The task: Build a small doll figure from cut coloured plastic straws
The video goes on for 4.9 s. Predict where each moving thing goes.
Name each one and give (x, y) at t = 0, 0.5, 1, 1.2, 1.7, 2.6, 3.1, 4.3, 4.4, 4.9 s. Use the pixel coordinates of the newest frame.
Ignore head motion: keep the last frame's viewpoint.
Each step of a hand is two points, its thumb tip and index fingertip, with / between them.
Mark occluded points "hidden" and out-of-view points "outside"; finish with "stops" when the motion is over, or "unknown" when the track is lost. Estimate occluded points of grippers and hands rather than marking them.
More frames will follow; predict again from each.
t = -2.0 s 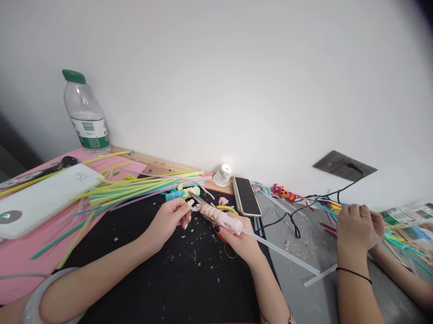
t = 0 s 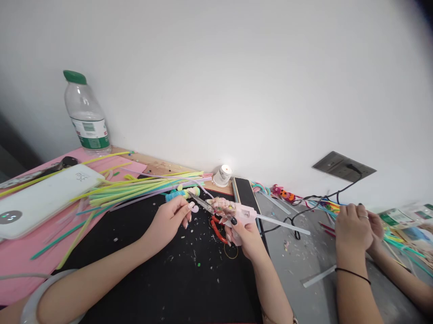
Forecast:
pink hot glue gun: hidden hidden (282, 224) (282, 224) (280, 232) stops
tiny green bead: (198, 264) (198, 264) (198, 264) (198, 264) (198, 264) (198, 263) (203, 216) stops

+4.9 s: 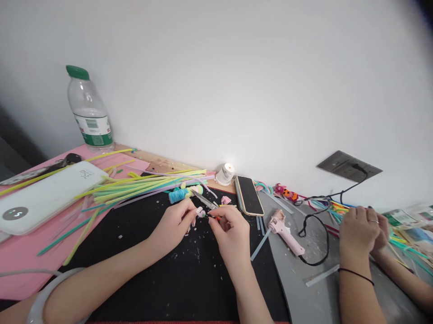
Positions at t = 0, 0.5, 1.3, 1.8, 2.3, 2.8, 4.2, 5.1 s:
small curled pink pipe cleaner piece: (200, 212) (201, 214) (200, 213) (200, 214) (199, 208) (203, 212) (204, 215) (200, 230)
left hand: (197, 209)/(192, 222) (199, 210)/(193, 223) (199, 209)/(194, 223) (200, 209)/(194, 222) (198, 204)/(193, 220) (202, 208)/(195, 222) (200, 213)/(195, 225) (185, 199)/(185, 182)
right hand: (214, 219)/(209, 217) (213, 218)/(210, 218) (214, 218)/(211, 219) (213, 217)/(210, 220) (213, 216)/(211, 217) (201, 220)/(204, 219) (205, 217)/(204, 218) (205, 236)/(200, 236)

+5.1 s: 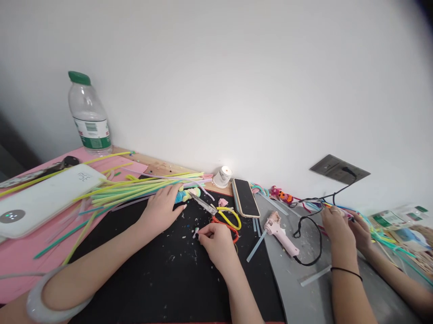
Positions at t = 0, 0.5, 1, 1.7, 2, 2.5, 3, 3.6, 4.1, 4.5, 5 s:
blue and yellow pipe cleaner doll: (184, 194) (183, 195) (185, 198) (178, 192) (180, 194) (174, 185) (164, 176) (164, 175) (171, 181) (180, 189) (172, 209)
pink pipe cleaner clump: (223, 202) (223, 202) (222, 202) (221, 201) (216, 193) (209, 182) stops
bent cream pipe cleaner: hidden hidden hidden hidden hidden (233, 185) (234, 188) (228, 194) stops
short teal pipe cleaner: hidden hidden hidden hidden hidden hidden (170, 207) (170, 207) (173, 206) (223, 191) (220, 193)
left hand: (182, 201)/(183, 185) (178, 200)/(183, 186) (181, 205)/(185, 192) (180, 197)/(176, 190) (181, 200)/(177, 192) (177, 192)/(171, 182) (167, 183)/(160, 177) (167, 183)/(159, 179) (173, 189)/(166, 179) (181, 195)/(176, 188) (166, 218)/(164, 214)
right hand: (202, 237)/(197, 237) (210, 235)/(211, 241) (215, 215)/(212, 203) (218, 202)/(214, 203) (218, 205)/(213, 205) (242, 181)/(243, 180) (238, 188)/(236, 185) (200, 202)/(192, 198) (186, 203)/(180, 203) (238, 196)/(229, 191) (234, 201)/(226, 194)

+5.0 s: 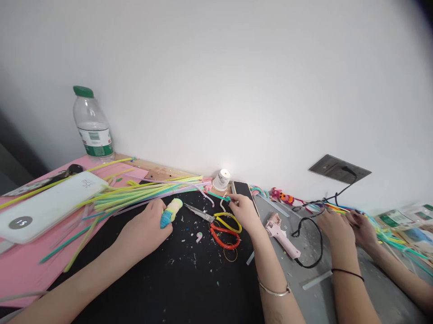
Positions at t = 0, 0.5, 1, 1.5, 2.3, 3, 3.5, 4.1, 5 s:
short teal pipe cleaner: (218, 196) (206, 209) stops
short pale pink pipe cleaner: (206, 196) (207, 192) (208, 190) (198, 195) (201, 207) (201, 206) (202, 207) (203, 208) (207, 210)
left hand: (165, 221)/(163, 218) (169, 224)/(165, 221) (189, 207)/(186, 194) (205, 194)/(204, 203) (205, 204)/(197, 219) (203, 204)/(198, 216) (205, 206)/(200, 219) stops
right hand: (233, 204)/(225, 196) (217, 197)/(212, 197) (221, 197)/(218, 195) (211, 206)/(209, 206) (207, 210)/(209, 212) (208, 211)/(207, 208) (208, 212)/(204, 214) (208, 212)/(207, 215) (210, 214)/(211, 211)

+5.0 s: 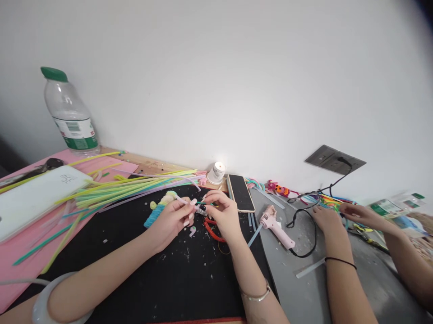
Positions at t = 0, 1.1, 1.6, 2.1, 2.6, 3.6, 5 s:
right hand: (203, 207)/(204, 205) (200, 210)/(189, 208) (198, 208)/(192, 208) (199, 209)/(195, 210) (201, 207)/(201, 210) (198, 210)/(201, 209) (199, 205)/(197, 208)

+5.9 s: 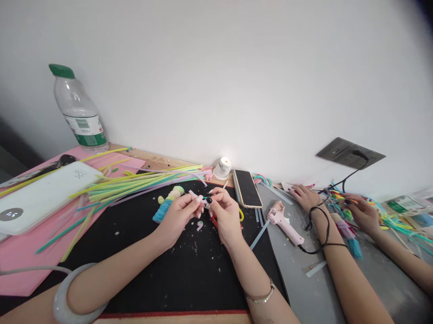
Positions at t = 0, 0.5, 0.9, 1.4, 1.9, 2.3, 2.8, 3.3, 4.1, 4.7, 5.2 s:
left hand: (204, 197)/(201, 208) (202, 196)/(201, 207) (203, 199)/(205, 206) (201, 197)/(202, 206) (200, 196)/(200, 211) (201, 197)/(198, 213) (200, 195)/(199, 211) (200, 194)/(198, 210) (208, 203)/(204, 218) (201, 197)/(204, 208) (202, 200)/(203, 209)
right hand: (208, 198)/(210, 203) (214, 194)/(211, 197) (207, 202)/(203, 199) (209, 201)/(206, 197) (206, 202)/(204, 202) (205, 205)/(199, 208) (206, 204)/(201, 204) (209, 204)/(209, 198) (205, 209)/(209, 212) (206, 204)/(201, 201) (203, 205)/(198, 205)

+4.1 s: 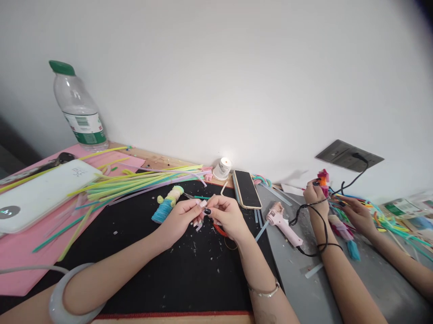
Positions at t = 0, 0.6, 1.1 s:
left hand: (208, 203)/(203, 218) (201, 197)/(203, 208) (202, 200)/(203, 209)
right hand: (205, 210)/(208, 212) (205, 204)/(201, 201) (203, 206)/(198, 205)

